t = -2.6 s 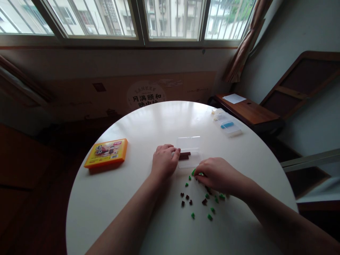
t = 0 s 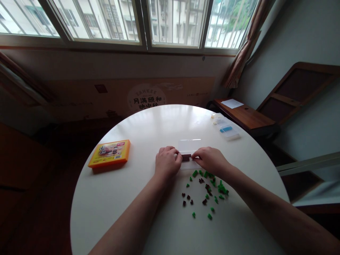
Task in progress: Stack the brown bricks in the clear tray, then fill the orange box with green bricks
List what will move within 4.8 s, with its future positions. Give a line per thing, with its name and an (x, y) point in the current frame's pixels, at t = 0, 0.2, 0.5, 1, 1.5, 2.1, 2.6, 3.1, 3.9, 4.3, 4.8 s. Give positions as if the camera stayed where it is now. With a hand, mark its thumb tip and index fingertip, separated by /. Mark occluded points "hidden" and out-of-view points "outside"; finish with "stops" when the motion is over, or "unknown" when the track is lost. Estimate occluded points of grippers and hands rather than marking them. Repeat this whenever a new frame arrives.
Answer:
small brown brick: (200, 181) (200, 181) (200, 181) (200, 181) (200, 181) (200, 181) (200, 181) (200, 181) (196, 168) (195, 159) (193, 161)
right hand: (195, 159)/(191, 159) (199, 157)/(194, 157) (200, 160)/(193, 161) (199, 159)/(193, 159) (198, 158)/(191, 157) (197, 158)/(190, 158) (198, 158)/(191, 157) (207, 179)/(204, 184) (198, 168)/(195, 170) (196, 160)/(194, 161) (198, 160)/(192, 159)

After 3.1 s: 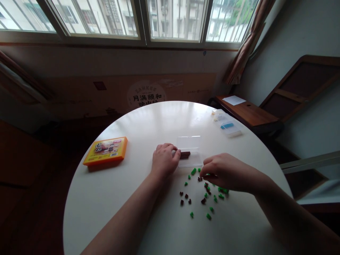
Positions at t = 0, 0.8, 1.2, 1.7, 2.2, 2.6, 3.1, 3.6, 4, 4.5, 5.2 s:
small brown brick: (199, 179) (194, 166) (194, 157) (192, 158) (192, 158) (190, 156) (190, 154) stops
right hand: (206, 178)/(203, 183) (196, 166)/(193, 168) (195, 157)/(193, 159) (197, 158)/(191, 157) (194, 158)/(192, 159) (192, 156)/(192, 158) (192, 155)/(192, 157) (191, 155)/(192, 157) (191, 155)/(192, 156) (203, 163)/(200, 165) (207, 177)/(205, 181)

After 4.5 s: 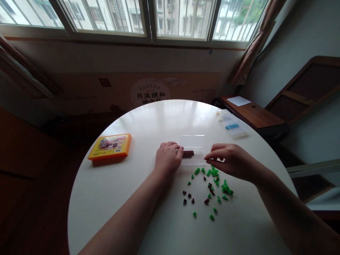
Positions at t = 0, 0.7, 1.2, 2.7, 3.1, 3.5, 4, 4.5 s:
small brown brick: (205, 178) hidden hidden (200, 181) (198, 177) (199, 157) (198, 155) (198, 153)
left hand: (182, 147)/(182, 150) (181, 146)/(181, 148) (181, 146)/(181, 148) (178, 145)/(178, 146) (176, 142)/(175, 148) (179, 142)/(174, 153) (168, 137)/(165, 147) (170, 139)/(168, 148)
right hand: (208, 162)/(205, 164) (210, 177)/(208, 181) (208, 174)/(207, 178) (207, 180)/(202, 184) (204, 179)/(200, 182) (203, 159)/(201, 160) (201, 157)/(199, 157) (201, 154)/(199, 155)

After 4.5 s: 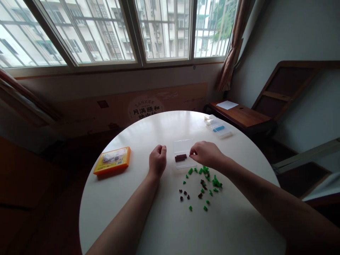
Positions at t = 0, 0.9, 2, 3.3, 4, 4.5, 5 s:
left hand: (165, 147)/(163, 155) (179, 165)/(178, 153) (182, 169)/(180, 155) stops
right hand: (192, 156)/(191, 158) (190, 158)/(189, 161) (191, 161)/(187, 163) (191, 162)/(188, 164) (192, 161)/(189, 163) (207, 170)/(203, 176) (206, 177)/(207, 181)

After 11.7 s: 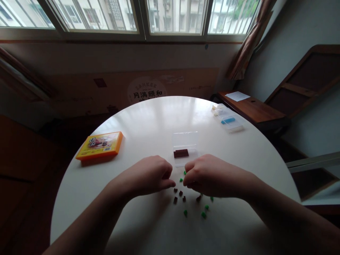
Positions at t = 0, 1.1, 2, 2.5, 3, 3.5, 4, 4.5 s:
small brown brick: (181, 193) (183, 187) (193, 155) (193, 156) (191, 153) (190, 153) (190, 150) (189, 150)
left hand: (172, 185)/(162, 186) (175, 189)/(162, 190) (176, 162)/(166, 169) (179, 162)/(179, 151) (180, 165)/(181, 149) (179, 162)/(180, 148) stops
right hand: (193, 182)/(195, 192) (190, 187)/(192, 193) (196, 156)/(193, 158) (195, 156)/(193, 159) (194, 154)/(190, 156) (197, 153)/(191, 155) (197, 150)/(190, 151) (195, 151)/(189, 151)

